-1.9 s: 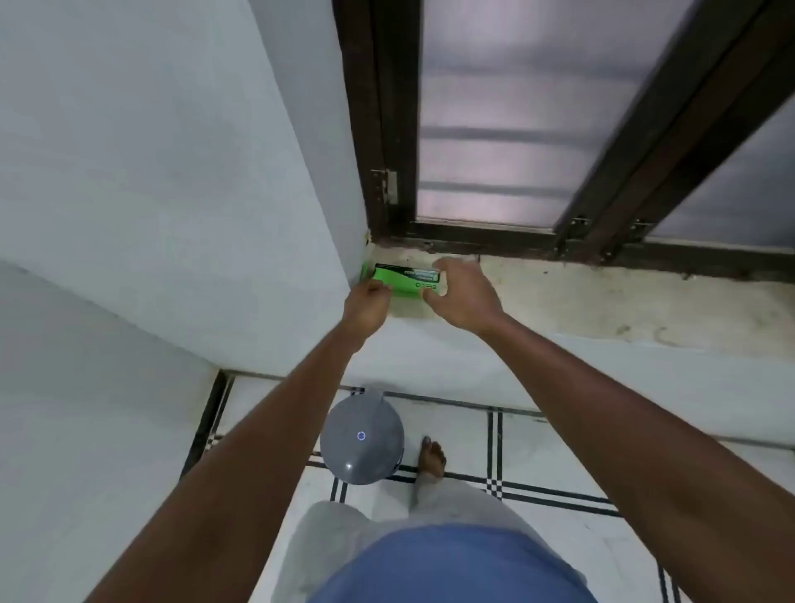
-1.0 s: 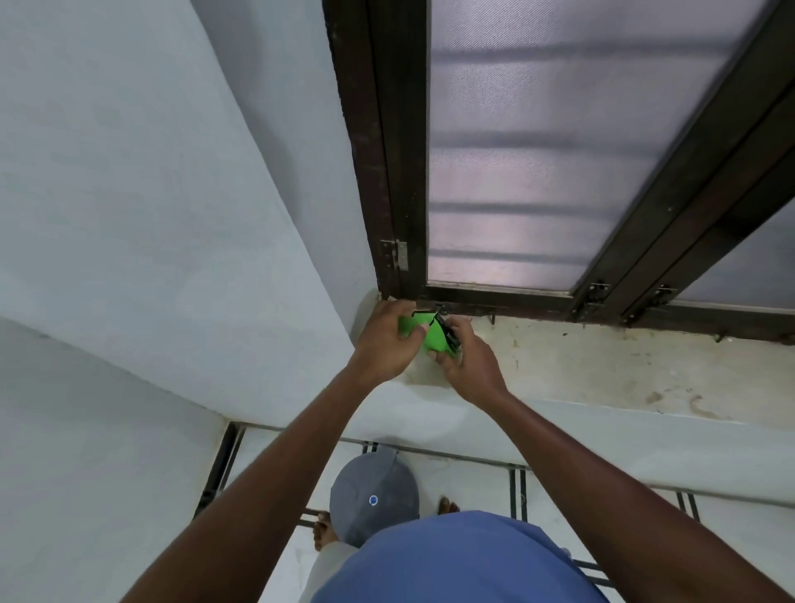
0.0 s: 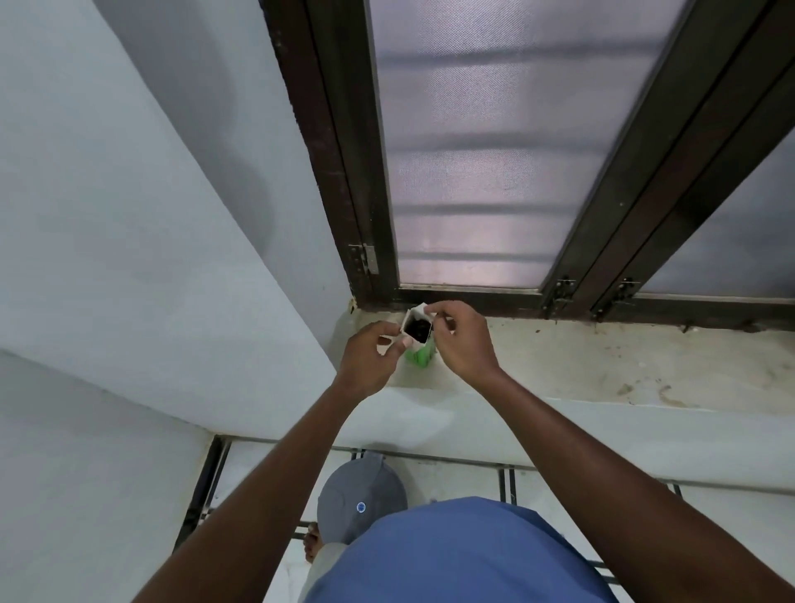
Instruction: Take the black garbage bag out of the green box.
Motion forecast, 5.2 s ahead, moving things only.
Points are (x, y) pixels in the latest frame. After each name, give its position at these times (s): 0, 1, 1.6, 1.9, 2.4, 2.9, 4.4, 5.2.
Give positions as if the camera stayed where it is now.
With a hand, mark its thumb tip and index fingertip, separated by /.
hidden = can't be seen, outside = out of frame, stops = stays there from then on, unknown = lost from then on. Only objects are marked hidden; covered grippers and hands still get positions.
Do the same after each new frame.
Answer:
roll of black garbage bags: (419, 329) (415, 326) (392, 301) (407, 294) (409, 300) (386, 310) (381, 297) (370, 292)
black garbage bag: hidden hidden hidden hidden hidden (429, 322) (448, 303) (440, 303)
left hand: (408, 339)/(401, 334) (416, 340)/(402, 315) (379, 292)/(379, 290) (382, 280)/(383, 281) (402, 274)/(419, 283) (411, 300)/(402, 291) (386, 272)/(406, 280) (390, 267)/(405, 270)
right hand: (439, 316)/(426, 308) (404, 353)/(411, 318) (406, 349)/(419, 299) (422, 300)/(409, 299) (449, 284)/(427, 296) (438, 295)/(477, 260) (410, 290)/(453, 292) (400, 277)/(414, 272)

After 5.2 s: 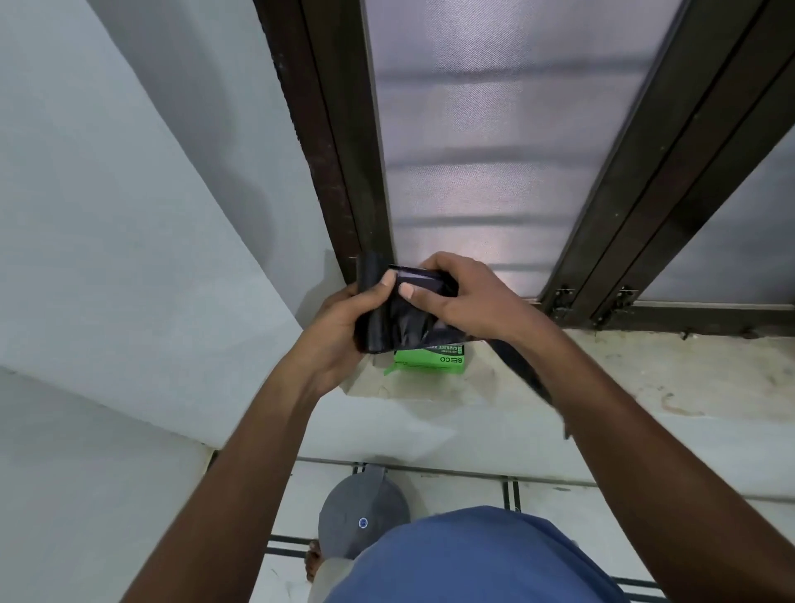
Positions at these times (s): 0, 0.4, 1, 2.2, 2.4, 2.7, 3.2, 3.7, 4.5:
roll of black garbage bags: (371, 303) (377, 302) (368, 302) (382, 308) (382, 306) (384, 301) (379, 302) (340, 257) (423, 307)
black garbage bag: (441, 313) (445, 313) (445, 308) (477, 349) (474, 360) (459, 363) (456, 369) (500, 364) (497, 359)
left hand: (391, 279)/(406, 281) (374, 278)/(397, 283) (388, 283)/(401, 281) (396, 292)/(405, 288) (398, 290)/(404, 286) (400, 284)/(407, 281) (391, 290)/(399, 283) (357, 243)/(364, 238) (421, 307)/(411, 297)
right hand: (401, 288)/(415, 284) (425, 291)/(449, 300) (418, 293)/(441, 299) (418, 291)/(438, 315) (413, 288)/(433, 317) (413, 278)/(412, 308) (410, 283)/(422, 315) (482, 264)/(485, 299) (506, 300)/(529, 268)

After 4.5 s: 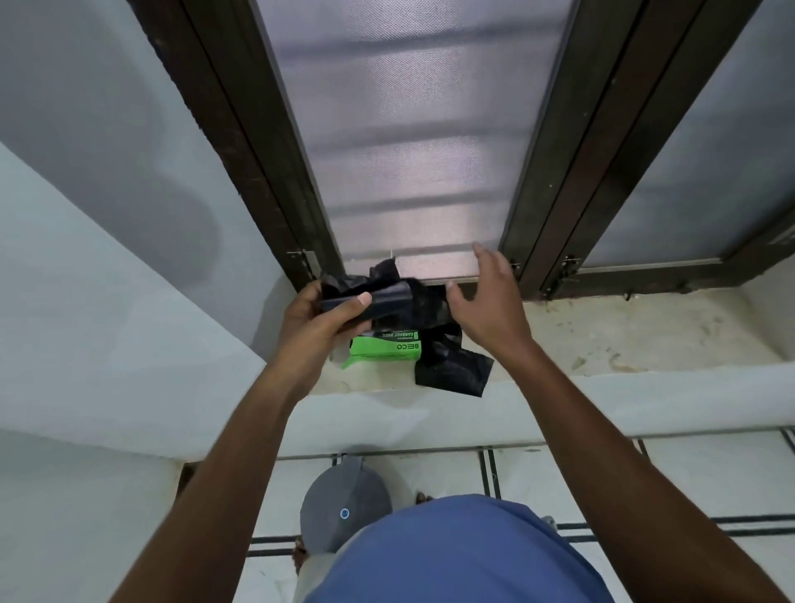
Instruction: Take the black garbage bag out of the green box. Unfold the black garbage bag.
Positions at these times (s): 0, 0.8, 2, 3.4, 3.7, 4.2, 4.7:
green garbage bag box: (385, 346) (385, 346) (367, 343) (360, 325) (357, 324) (357, 329) (348, 342)
roll of black garbage bags: (366, 298) (330, 306) (349, 312) hidden hidden hidden hidden
left hand: (363, 300)/(354, 290) (329, 310)/(323, 300) (350, 310)/(352, 295) (354, 322)/(353, 317) (356, 323)/(355, 321) (344, 323)/(344, 319) (351, 348)/(356, 354)
right hand: (453, 282)/(474, 247) (393, 315)/(388, 307) (363, 345)/(365, 304) (356, 337)/(375, 298) (356, 337)/(367, 300) (351, 353)/(370, 315) (364, 346)/(364, 335)

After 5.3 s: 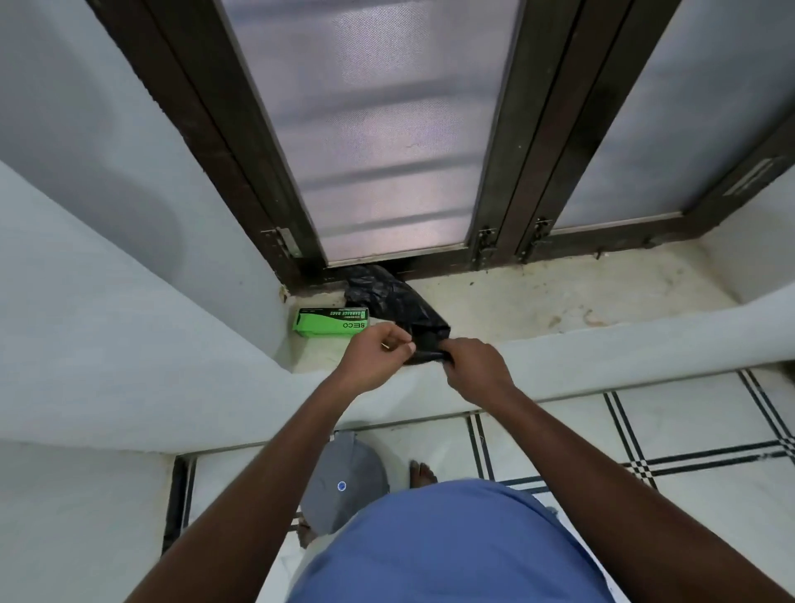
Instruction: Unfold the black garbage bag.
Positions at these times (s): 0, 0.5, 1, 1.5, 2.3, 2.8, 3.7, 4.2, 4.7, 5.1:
black garbage bag: (407, 313) (369, 383) (292, 548) outside outside outside outside outside outside outside
left hand: (411, 349)/(408, 344) (340, 366)/(350, 372) (228, 482)/(238, 479) (147, 561)/(196, 561) (165, 592)/(174, 590) (177, 580)/(222, 588) (320, 579)/(327, 578) (315, 601)/outside outside outside
right hand: (450, 362)/(443, 357) (378, 370)/(389, 350) (269, 465)/(282, 475) (307, 573)/(282, 583) outside (330, 581)/(385, 487) (474, 496)/(461, 503) outside/(467, 487) (511, 488)/(481, 494) outside

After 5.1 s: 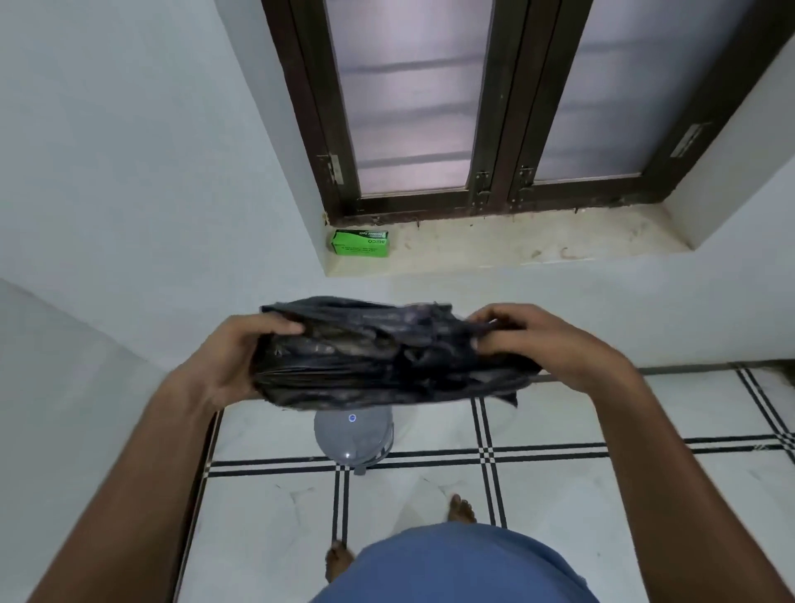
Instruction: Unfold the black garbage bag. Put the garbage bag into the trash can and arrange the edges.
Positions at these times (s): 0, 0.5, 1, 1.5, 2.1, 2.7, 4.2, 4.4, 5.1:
black garbage bag: (391, 354) (314, 352) (299, 366) (284, 157) (293, 249) (317, 434) (354, 467) (347, 494) (325, 413)
left hand: (302, 331)/(324, 330) (238, 337)/(223, 353) (234, 371)/(228, 377) (196, 272)/(201, 268) (200, 312)/(206, 289) (234, 396)/(253, 391) (289, 494)/(276, 504) (290, 470)/(288, 486) (300, 414)/(306, 417)
right hand: (469, 340)/(465, 338) (381, 321)/(399, 365) (365, 367)/(376, 376) (348, 237)/(360, 232) (358, 297)/(364, 258) (388, 365)/(381, 381) (418, 478)/(427, 482) (396, 438)/(405, 465) (359, 392)/(360, 406)

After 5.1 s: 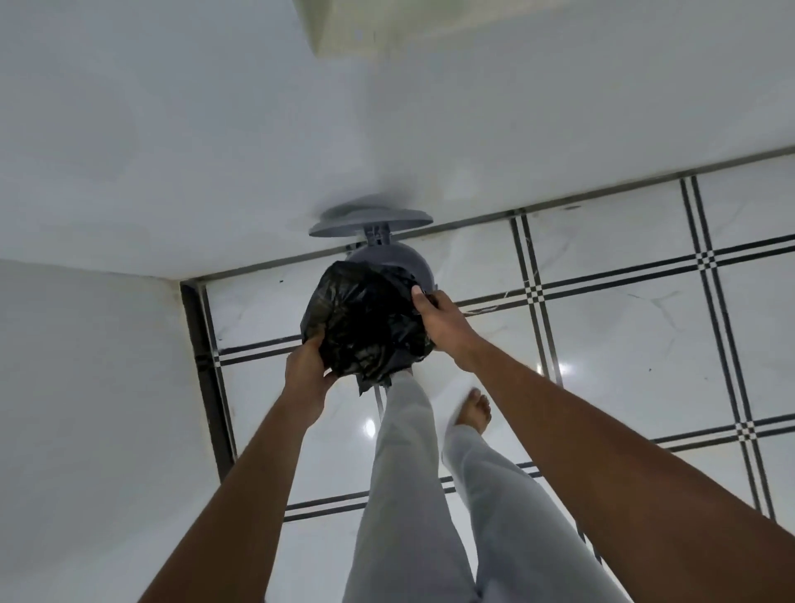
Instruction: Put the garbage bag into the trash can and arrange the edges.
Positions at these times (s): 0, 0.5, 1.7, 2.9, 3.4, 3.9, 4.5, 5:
black garbage bag: (366, 323) (366, 291) (378, 274) (382, 276) (385, 287) stops
left hand: (329, 333)/(338, 333) (353, 296)/(359, 301) (324, 257)/(337, 258) (324, 293)/(330, 296) (345, 326)/(346, 318) (352, 336)/(353, 341) (341, 299)/(353, 299) (357, 289)/(350, 288)
right hand: (413, 284)/(413, 300) (381, 277)/(385, 283) (417, 244)/(413, 252) (443, 298)/(437, 302) (431, 321)/(429, 314) (426, 323)/(428, 324) (423, 292)/(431, 283) (418, 284)/(423, 277)

